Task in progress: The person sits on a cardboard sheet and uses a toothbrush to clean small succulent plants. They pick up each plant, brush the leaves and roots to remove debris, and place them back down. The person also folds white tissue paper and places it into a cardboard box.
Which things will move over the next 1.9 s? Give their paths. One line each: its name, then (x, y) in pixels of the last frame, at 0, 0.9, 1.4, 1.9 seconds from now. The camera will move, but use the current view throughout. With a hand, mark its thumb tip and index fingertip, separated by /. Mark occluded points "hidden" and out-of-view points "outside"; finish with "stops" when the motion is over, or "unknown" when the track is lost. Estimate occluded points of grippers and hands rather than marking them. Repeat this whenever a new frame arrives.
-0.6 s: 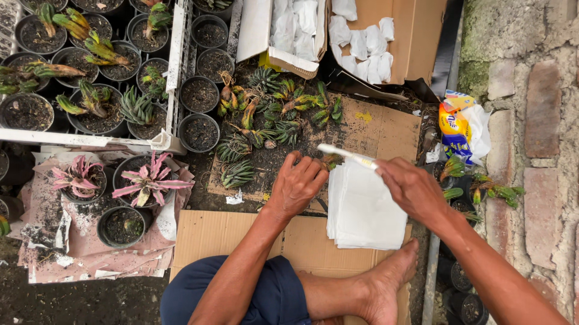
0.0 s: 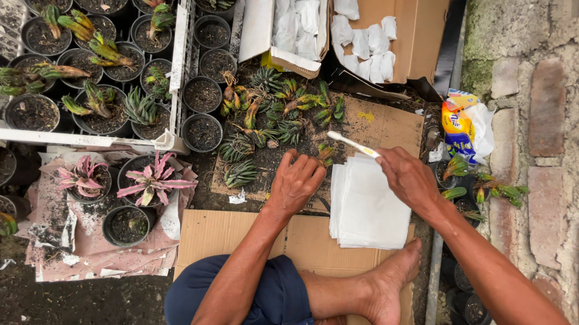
white and yellow toothbrush: (356, 145) (352, 163) (336, 179) (349, 155)
small yellow-green succulent: (325, 154) (309, 177) (308, 184) (301, 168)
left hand: (320, 164)/(318, 168) (296, 189)/(298, 192) (292, 195)/(293, 193) (290, 180)/(284, 183)
right hand: (380, 162)/(376, 153) (374, 183)/(369, 172) (367, 192)/(357, 185) (373, 174)/(368, 165)

